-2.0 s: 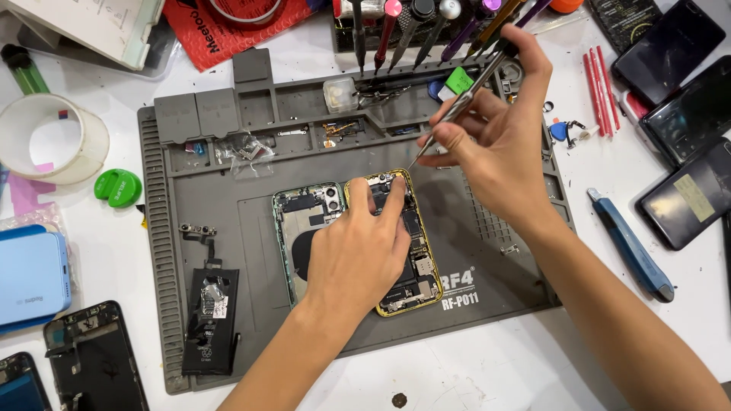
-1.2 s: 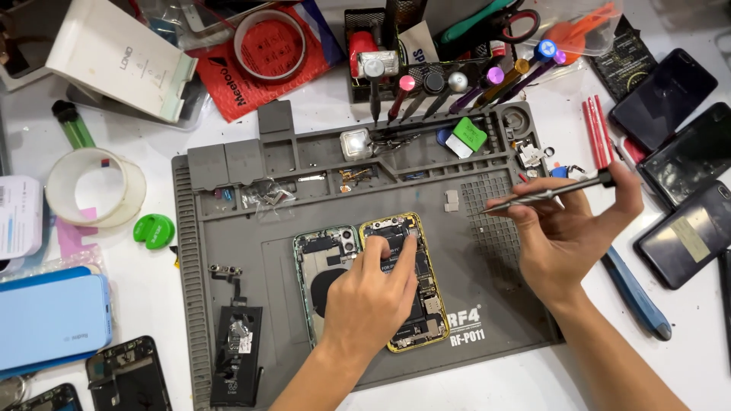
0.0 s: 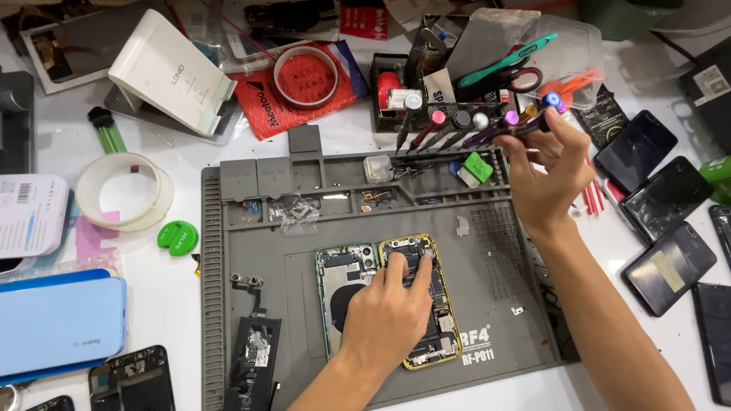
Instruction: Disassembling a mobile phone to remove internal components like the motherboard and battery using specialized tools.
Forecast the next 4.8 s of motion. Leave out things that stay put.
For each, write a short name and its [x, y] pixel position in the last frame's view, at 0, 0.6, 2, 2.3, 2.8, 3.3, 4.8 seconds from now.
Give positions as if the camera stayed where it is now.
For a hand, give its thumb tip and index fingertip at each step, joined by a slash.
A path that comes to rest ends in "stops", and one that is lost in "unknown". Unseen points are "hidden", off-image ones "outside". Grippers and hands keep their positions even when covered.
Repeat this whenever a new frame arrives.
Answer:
metal screwdriver with black cap: [516, 129] [510, 109] [516, 121] stops
red screwdriver with pink cap: [426, 131] [426, 131] [426, 131] [461, 160] [495, 258] [490, 262] [469, 251]
left hand: [419, 285]/[427, 257] [416, 283]/[427, 259] [428, 280]/[424, 261] [426, 276]/[424, 259] [425, 265]/[422, 259] [421, 257]/[421, 260] [425, 264]/[419, 258]
right hand: [505, 133]/[547, 120] [503, 114]/[519, 76] [410, 143]/[426, 144] [424, 170]/[422, 170] [459, 266]/[461, 252] [456, 267]/[459, 258] [444, 256]/[445, 247]

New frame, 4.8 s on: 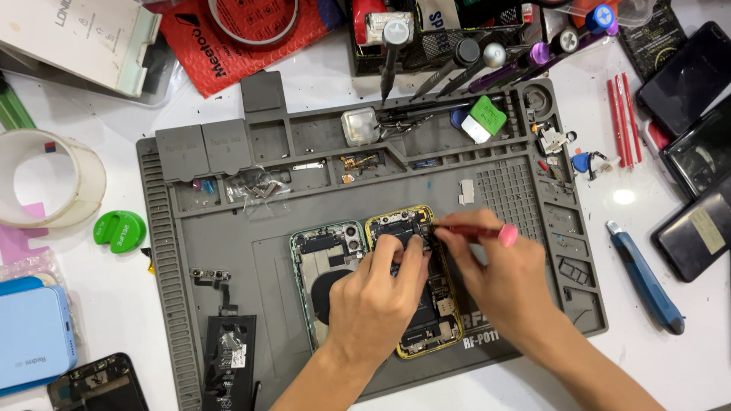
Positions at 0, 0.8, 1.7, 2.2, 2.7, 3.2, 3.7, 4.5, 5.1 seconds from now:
red screwdriver with pink cap: [474, 232] [495, 200] [498, 203] [502, 205] [499, 211] [519, 207] [499, 105] [413, 60] [423, 83]
small black phone camera module: [424, 228] [424, 228] [424, 228] [424, 228] [424, 232] [412, 232] [434, 252] [406, 267] [402, 275]
left hand: [421, 246]/[413, 239] [421, 245]/[413, 243] [420, 244]/[413, 242] [426, 249]/[416, 235] [430, 241]/[412, 234] [409, 237]/[412, 243] [428, 277]/[433, 271] [397, 299]/[401, 289] [395, 314]/[398, 304]
right hand: [444, 234]/[445, 222] [462, 213]/[456, 212] [460, 212]/[453, 213] [463, 217]/[461, 213] [460, 222]/[457, 218] [485, 217]/[478, 207] [479, 122]/[495, 93] [404, 81]/[420, 28] [450, 169]/[470, 97]

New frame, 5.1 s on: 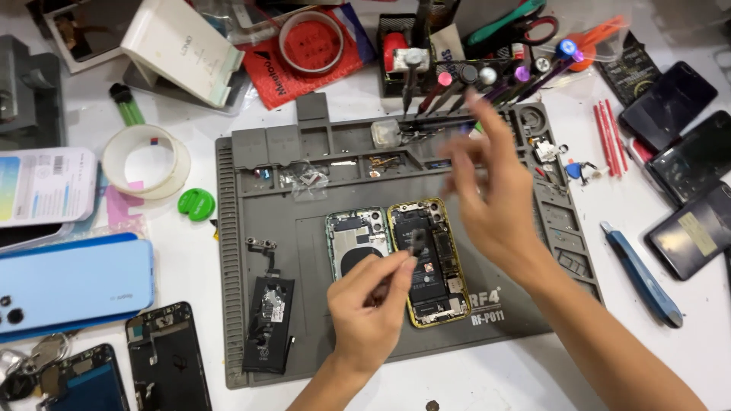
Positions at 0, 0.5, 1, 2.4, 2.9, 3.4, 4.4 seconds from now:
small black phone camera module: [417, 242] [447, 269] [452, 290] [436, 254] [430, 263] [403, 264] [346, 208]
left hand: [411, 266]/[413, 259] [430, 283]/[433, 272] [454, 302]/[446, 292] [434, 280]/[417, 276] [437, 279]/[421, 279] [408, 264]/[401, 269] [339, 212]/[331, 209]
right hand: [456, 156]/[469, 99] [458, 262]/[451, 261] [465, 282]/[465, 287] [449, 238]/[452, 251] [447, 255]/[449, 273] [445, 269]/[432, 263] [442, 287]/[434, 281]

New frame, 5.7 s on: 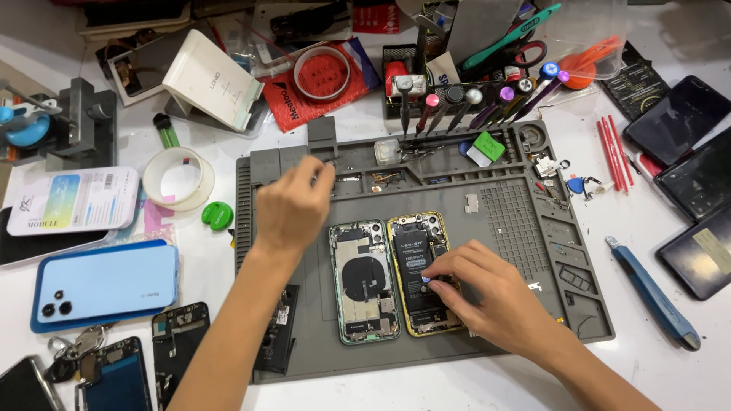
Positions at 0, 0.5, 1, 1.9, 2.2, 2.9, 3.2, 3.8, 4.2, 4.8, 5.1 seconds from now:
small black phone camera module: [319, 176] [326, 163] stops
left hand: [324, 166]/[323, 177] [327, 167]/[324, 164] [314, 174]/[315, 172] [314, 133]/[296, 118] [310, 129]/[309, 134] [317, 139]/[308, 130] [317, 141]/[317, 138] [301, 124]/[305, 126] [280, 119]/[272, 110] [269, 121]/[292, 97] [313, 115]/[300, 84]
right hand: [433, 282]/[430, 277] [434, 285]/[429, 276] [432, 284]/[428, 277] [437, 285]/[430, 278] [433, 287]/[429, 280] [433, 286]/[430, 279] [434, 286]/[431, 279] [437, 279]/[431, 275] [436, 283]/[431, 276] [446, 274]/[442, 267] [446, 277]/[442, 268]

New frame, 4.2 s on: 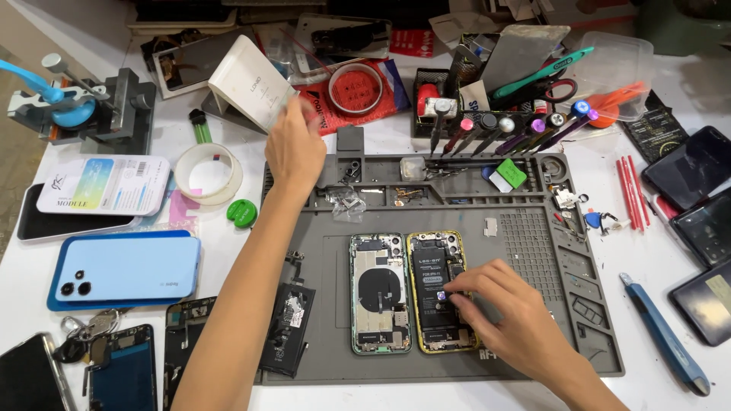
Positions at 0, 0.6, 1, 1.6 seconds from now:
red Meetoo packet: [349, 97] [349, 97] [360, 91] [367, 73]
left hand: [311, 125]/[305, 116] [298, 126]/[323, 105] [341, 125]/[332, 94] [321, 73]/[322, 67]
right hand: [454, 300]/[449, 292] [465, 292]/[462, 284] [465, 294]/[461, 285] [465, 302]/[464, 293]

